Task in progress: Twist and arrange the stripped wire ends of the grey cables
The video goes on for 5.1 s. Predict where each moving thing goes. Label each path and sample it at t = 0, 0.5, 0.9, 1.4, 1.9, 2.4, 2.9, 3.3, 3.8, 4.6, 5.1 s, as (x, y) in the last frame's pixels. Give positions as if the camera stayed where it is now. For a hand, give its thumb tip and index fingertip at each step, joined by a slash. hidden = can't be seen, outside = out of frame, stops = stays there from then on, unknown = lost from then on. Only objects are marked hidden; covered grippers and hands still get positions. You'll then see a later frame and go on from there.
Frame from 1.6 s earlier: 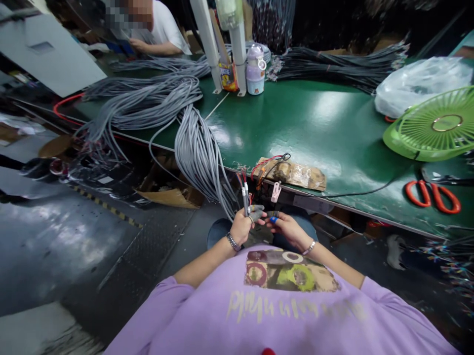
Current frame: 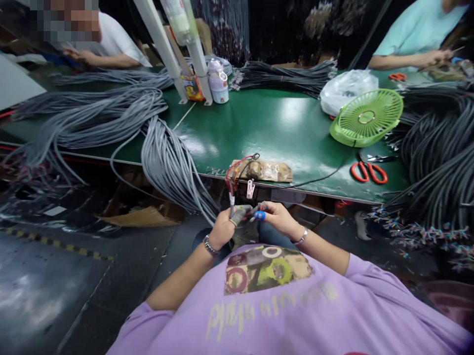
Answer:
grey cables with stripped wire ends: (233, 209) (247, 211) (231, 210) (239, 213) (230, 212) (231, 210) (229, 211) (230, 212) (226, 211) (232, 202) (234, 203)
left hand: (245, 212)/(250, 211) (257, 220)/(251, 223) (246, 211)/(245, 215) (253, 218)/(249, 220) (245, 211)/(244, 217) (247, 212)/(245, 217) (245, 212)/(244, 218) (246, 213)/(244, 218) (242, 211)/(242, 217) (249, 204)/(248, 211) (251, 205)/(249, 213)
right hand: (255, 215)/(256, 215) (249, 208)/(254, 210) (251, 207)/(254, 211) (247, 211)/(251, 213) (246, 206)/(249, 210) (246, 207)/(249, 211) (258, 196)/(257, 202) (245, 209)/(248, 211) (246, 207)/(249, 212) (257, 178)/(247, 191) (259, 177)/(246, 190)

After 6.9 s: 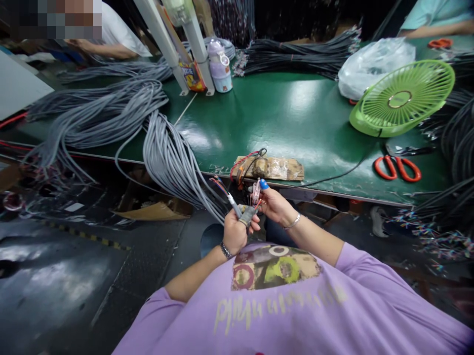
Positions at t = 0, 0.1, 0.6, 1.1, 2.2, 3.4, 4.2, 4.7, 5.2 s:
grey cables with stripped wire ends: (236, 209) (237, 209) (240, 208) (236, 212) (245, 214) (242, 205) stops
left hand: (253, 209)/(253, 214) (253, 208)/(252, 213) (256, 207)/(254, 213) (252, 212)/(252, 217) (260, 216)/(256, 222) (260, 207)/(257, 213) stops
right hand: (261, 180)/(253, 190) (260, 179)/(253, 190) (261, 179)/(254, 189) (267, 197)/(257, 209) (257, 212)/(259, 214) (259, 177)/(253, 189) (260, 181)/(253, 190) (258, 181)/(253, 189) (261, 178)/(254, 189)

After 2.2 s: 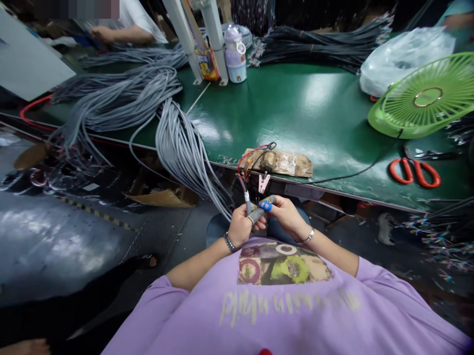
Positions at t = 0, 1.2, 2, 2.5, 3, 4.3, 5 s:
grey cables with stripped wire ends: (249, 206) (247, 196) (243, 198) (245, 198) (245, 198) (242, 199) (247, 202)
left hand: (264, 209)/(260, 215) (265, 200)/(261, 206) (260, 200)/(258, 206) (262, 200)/(259, 206) (262, 199)/(259, 206) (259, 201)/(257, 207) (262, 206)/(259, 211)
right hand: (261, 205)/(263, 207) (266, 170)/(259, 182) (267, 174)/(259, 183) (264, 174)/(259, 182) (269, 171)/(260, 182) (273, 176)/(261, 188) (261, 203)/(263, 203)

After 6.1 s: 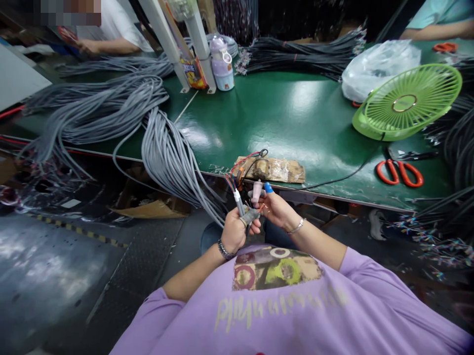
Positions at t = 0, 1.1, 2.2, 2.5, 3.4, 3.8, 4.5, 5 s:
grey cables with stripped wire ends: (241, 207) (237, 213) (234, 213) (230, 210) (239, 207) (235, 209) (240, 207) (238, 212)
right hand: (265, 183)/(255, 196) (254, 209)/(258, 213) (250, 210)/(255, 213) (264, 196)/(260, 205) (266, 178)/(252, 191) (260, 184)/(252, 191) (261, 182)/(253, 192) (257, 209)/(256, 211)

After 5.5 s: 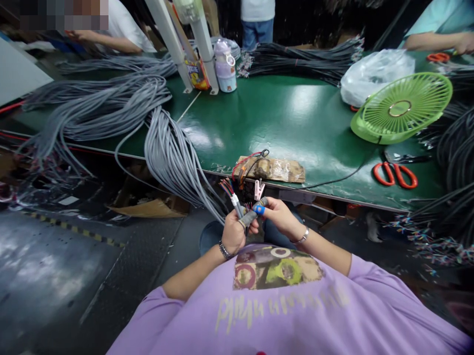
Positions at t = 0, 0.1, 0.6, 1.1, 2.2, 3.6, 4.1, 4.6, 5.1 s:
left hand: (254, 211)/(252, 215) (253, 210)/(251, 213) (256, 205)/(253, 209) (257, 206)/(255, 210) (254, 205)/(251, 210) (255, 210)/(250, 213) (250, 205)/(245, 208) (255, 202)/(249, 206) (253, 206)/(248, 209)
right hand: (257, 209)/(258, 210) (261, 200)/(260, 207) (265, 181)/(257, 196) (266, 178)/(254, 191) (262, 187)/(256, 196) (256, 207)/(260, 209) (266, 188)/(259, 199) (264, 178)/(253, 189) (268, 179)/(253, 190)

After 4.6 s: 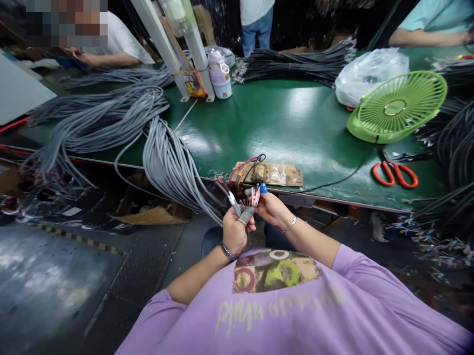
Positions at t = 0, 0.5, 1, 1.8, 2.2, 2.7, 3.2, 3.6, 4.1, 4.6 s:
grey cables with stripped wire ends: (237, 208) (235, 212) (234, 213) (237, 216) (230, 214) (245, 231) (233, 226) stops
left hand: (252, 208)/(247, 212) (250, 212)/(246, 216) (249, 209)/(245, 212) (250, 213)/(246, 216) (242, 212)/(249, 217) (260, 237)/(262, 241) (245, 226)/(244, 218) (249, 221)/(248, 226) (252, 225)/(252, 233) (252, 223)/(251, 232)
right hand: (261, 184)/(250, 195) (265, 184)/(250, 196) (258, 186)/(252, 194) (264, 185)/(253, 195) (261, 200)/(259, 206) (249, 229)/(250, 229) (247, 236)/(252, 236) (255, 219)/(257, 223) (251, 218)/(256, 220) (249, 217)/(250, 218)

